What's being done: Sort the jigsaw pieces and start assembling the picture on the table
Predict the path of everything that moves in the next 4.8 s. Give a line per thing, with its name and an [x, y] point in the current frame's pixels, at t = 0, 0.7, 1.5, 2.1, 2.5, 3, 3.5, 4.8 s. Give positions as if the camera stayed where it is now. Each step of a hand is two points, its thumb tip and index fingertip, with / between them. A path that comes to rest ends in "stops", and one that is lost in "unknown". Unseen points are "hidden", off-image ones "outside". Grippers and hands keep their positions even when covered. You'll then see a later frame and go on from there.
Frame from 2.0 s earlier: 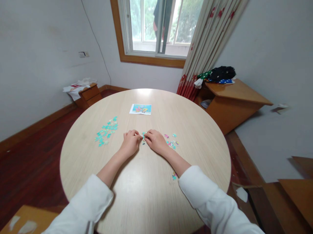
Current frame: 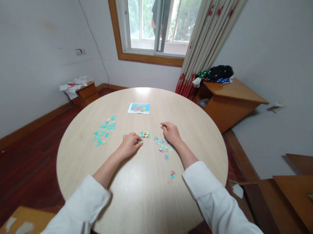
dark-patterned jigsaw piece: [141, 142] [144, 140] [147, 138] [145, 139] [145, 138] [146, 138] hidden hidden
left hand: [141, 143]/[141, 143] [142, 142]/[142, 141] [136, 138]/[142, 138] [137, 143]/[146, 141] [137, 144]/[146, 141] [137, 142]/[146, 137] stops
right hand: [165, 127]/[159, 125] [146, 139]/[144, 139] [149, 137]/[149, 139] [147, 137]/[148, 139] [145, 139]/[145, 139] [144, 141]/[146, 139] [146, 142]/[146, 140] [146, 139]/[145, 137]

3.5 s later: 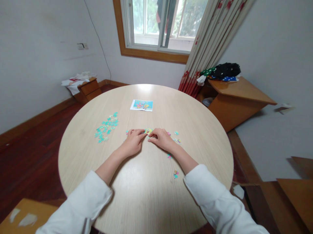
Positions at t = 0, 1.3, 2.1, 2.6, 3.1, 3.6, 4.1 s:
left hand: [141, 139]/[149, 135] [140, 139]/[149, 134] [136, 133]/[140, 130] [128, 131]/[127, 132] [124, 131]/[125, 133] [116, 127]/[114, 128] [116, 128]/[114, 129]
right hand: [148, 140]/[149, 138] [148, 137]/[148, 135] [169, 125]/[165, 124] [172, 127]/[169, 125] [171, 130]/[170, 130] [176, 125]/[174, 124] [172, 124]/[172, 124]

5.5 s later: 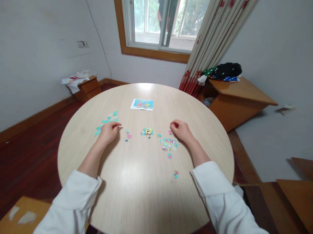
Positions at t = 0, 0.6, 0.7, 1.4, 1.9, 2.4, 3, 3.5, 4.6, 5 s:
jigsaw piece with black spot: [126, 140] [126, 140] [125, 139] [126, 137] [131, 133] [132, 134] [134, 134] [135, 134] [137, 135] [139, 124]
teal patterned jigsaw piece: [161, 141] [161, 141] [161, 141] [161, 141] [161, 141] [162, 138] [162, 134] [161, 135] [158, 134] [158, 123]
left hand: [117, 127]/[122, 126] [129, 140]/[126, 137] [128, 142]/[126, 138] [128, 139]/[125, 138] [130, 135]/[131, 133] [132, 136]/[132, 131] [136, 133]/[135, 133] [137, 132]/[135, 132] [140, 133]/[137, 134] [140, 122]/[139, 121]
right hand: [172, 126]/[170, 127] [181, 129]/[182, 129] [180, 135]/[181, 133] [164, 142]/[163, 139] [163, 143]/[162, 140] [162, 139]/[164, 138] [162, 133]/[161, 134] [161, 134]/[159, 134] [159, 133]/[156, 133] [157, 121]/[156, 122]

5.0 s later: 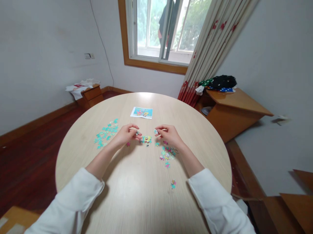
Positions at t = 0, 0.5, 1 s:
jigsaw piece with black spot: [137, 133] [145, 107] [146, 100]
teal patterned jigsaw piece: [156, 132] [154, 105] [151, 97]
left hand: [139, 131]/[138, 130] [147, 105]/[146, 105] [151, 100]/[147, 99]
right hand: [155, 130]/[155, 130] [153, 105]/[152, 102] [151, 98]/[149, 91]

